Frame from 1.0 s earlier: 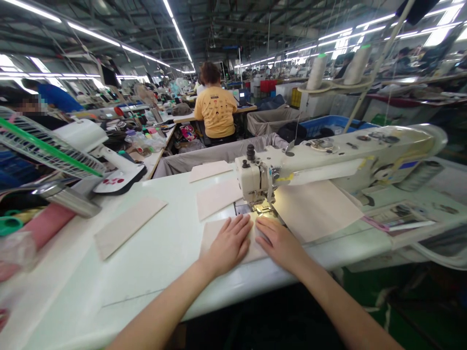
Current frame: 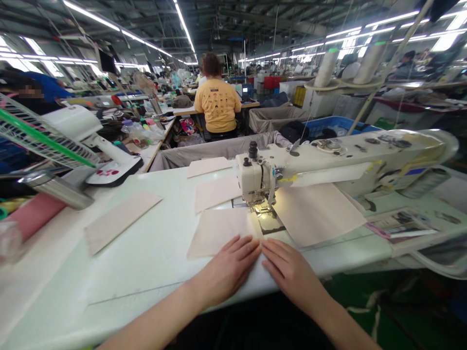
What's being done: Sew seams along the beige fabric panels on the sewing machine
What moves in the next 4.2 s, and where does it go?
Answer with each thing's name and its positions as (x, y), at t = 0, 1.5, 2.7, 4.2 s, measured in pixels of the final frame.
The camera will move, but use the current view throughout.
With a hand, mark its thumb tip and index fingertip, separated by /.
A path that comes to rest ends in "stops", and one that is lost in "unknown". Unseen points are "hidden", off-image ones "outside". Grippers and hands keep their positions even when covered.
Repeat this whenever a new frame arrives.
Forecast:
beige fabric panel: (223, 233) (214, 203) (213, 187) (213, 187)
beige fabric panel: hidden (313, 210) (240, 284) (237, 251)
left hand: (248, 263)/(264, 248) (242, 217)/(250, 208) (209, 289)/(231, 273) (219, 248)/(213, 258)
right hand: (265, 259)/(257, 247) (288, 212)/(296, 220) (279, 299)/(253, 289) (262, 241)/(257, 241)

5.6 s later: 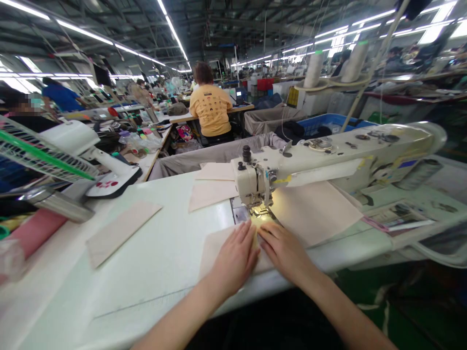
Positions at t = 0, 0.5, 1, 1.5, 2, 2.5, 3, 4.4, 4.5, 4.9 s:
beige fabric panel: (235, 252) (228, 240) (227, 237) (221, 227) (218, 210) (214, 210) (204, 223) (231, 245) (228, 242) (228, 239)
left hand: (250, 247)/(252, 226) (247, 241)/(248, 220) (246, 239)/(249, 219) (250, 257)/(261, 243) (244, 225)/(252, 217) (242, 220)/(242, 206) (224, 226)/(229, 224) (247, 241)/(252, 225) (247, 238)/(252, 222) (245, 235)/(251, 220)
right hand: (264, 241)/(255, 236) (255, 236)/(249, 226) (255, 236)/(249, 226) (264, 249)/(256, 242) (255, 227)/(251, 227) (258, 235)/(250, 229) (259, 239)/(253, 235) (255, 244)/(250, 234) (253, 242)/(249, 232) (253, 241)/(248, 228)

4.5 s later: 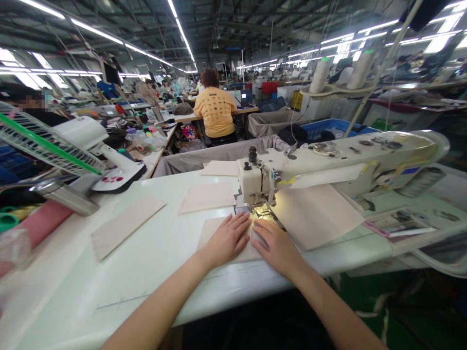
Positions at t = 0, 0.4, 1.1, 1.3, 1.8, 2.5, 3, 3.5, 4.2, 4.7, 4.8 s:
beige fabric panel: (231, 240) (230, 237) (226, 226) (224, 214) (219, 206) (214, 200) (215, 195) stops
beige fabric panel: hidden hidden hidden (319, 214) (320, 212) (315, 212) (286, 256) (255, 271) (256, 275) (245, 246) (246, 248)
left hand: (249, 237)/(254, 222) (247, 234)/(254, 220) (249, 255)/(263, 245) (247, 238)/(258, 230) (243, 219)/(253, 213) (241, 209)/(244, 202) (254, 271)/(266, 262) (226, 278)/(236, 271) (220, 298)/(240, 279) (227, 248)/(223, 255) (226, 246)/(223, 252)
right hand: (255, 241)/(251, 231) (255, 240)/(250, 228) (264, 249)/(258, 240) (257, 234)/(254, 231) (285, 219)/(286, 221) (294, 206)/(300, 214) (259, 277)/(265, 288) (282, 300)/(260, 270) (301, 280)/(269, 268) (266, 241)/(270, 219) (269, 237)/(272, 217)

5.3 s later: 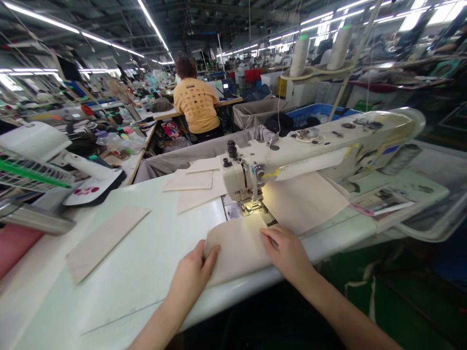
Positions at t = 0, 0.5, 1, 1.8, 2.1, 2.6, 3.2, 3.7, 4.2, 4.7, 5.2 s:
beige fabric panel: (237, 249) (238, 251) (238, 250) (223, 245) (219, 236) (219, 235) (213, 230) (206, 210) (206, 211) (195, 219) (233, 248)
left hand: (214, 248)/(208, 260) (214, 248)/(208, 260) (214, 248)/(209, 258) (242, 243)/(246, 224) (238, 236)/(243, 218) (237, 234)/(243, 217) (244, 256)/(255, 241) (236, 223)/(245, 215) (236, 217)/(237, 203) (215, 224)/(222, 217) (206, 242)/(218, 227)
right hand: (265, 237)/(258, 236) (267, 238)/(260, 241) (267, 238)/(260, 243) (256, 240)/(245, 231) (251, 233)/(241, 226) (250, 231)/(241, 225) (258, 247)/(249, 241) (247, 220)/(244, 220) (250, 231)/(245, 225) (253, 234)/(248, 229) (264, 223)/(256, 222)

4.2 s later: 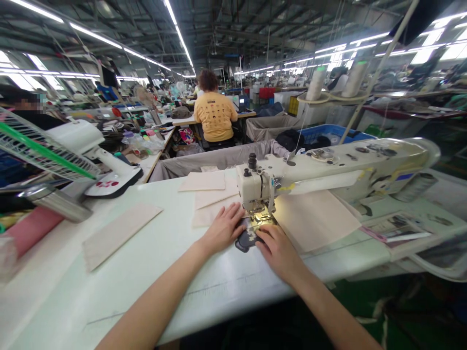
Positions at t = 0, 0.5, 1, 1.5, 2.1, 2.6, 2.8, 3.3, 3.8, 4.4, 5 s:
beige fabric panel: (217, 215) (207, 221) (242, 254) (239, 251) (231, 246) (229, 241) (227, 241) (221, 218) (218, 210) (216, 206) (214, 203)
beige fabric panel: hidden hidden hidden hidden hidden hidden hidden (317, 218) (317, 216) (315, 218) (264, 279)
left hand: (245, 225)/(246, 211) (225, 229)/(232, 223) (215, 245)/(228, 232) (226, 263)/(233, 241) (249, 249)/(253, 229) (247, 254)/(257, 240) (253, 276)/(266, 260) (246, 241)/(256, 232) (244, 226)/(253, 219) (242, 216)/(243, 208) (236, 291)/(252, 277)
right hand: (259, 241)/(254, 233) (262, 244)/(257, 238) (274, 234)/(266, 231) (253, 253)/(248, 240) (255, 246)/(251, 235) (261, 257)/(257, 244) (270, 268)/(261, 255) (257, 235)/(255, 235) (287, 226)/(287, 230) (299, 211)/(303, 219) (265, 324)/(255, 288)

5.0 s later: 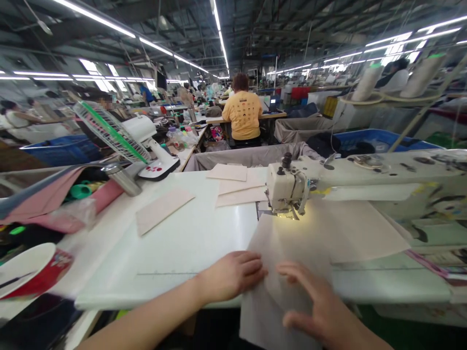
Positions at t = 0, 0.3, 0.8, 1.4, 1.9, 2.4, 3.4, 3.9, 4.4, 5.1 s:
beige fabric panel: (286, 275) (272, 279) (267, 245) (267, 246) (269, 245) (253, 234) (251, 232) (248, 213) (245, 205) (229, 207)
left hand: (256, 280)/(272, 271) (237, 285)/(253, 279) (243, 238)/(239, 244) (242, 238)/(238, 244) (258, 243)/(266, 226) (271, 241)/(276, 226) (272, 264)/(289, 255) (271, 240)/(280, 233) (268, 221)/(277, 217) (248, 216)/(254, 211)
right hand: (282, 317)/(275, 282) (300, 306)/(278, 293) (290, 244)/(286, 238) (291, 245)/(285, 245) (289, 249)/(284, 249) (278, 240)/(274, 234) (288, 262)/(281, 252) (280, 235)/(277, 234) (278, 235)/(275, 227) (282, 243)/(279, 237)

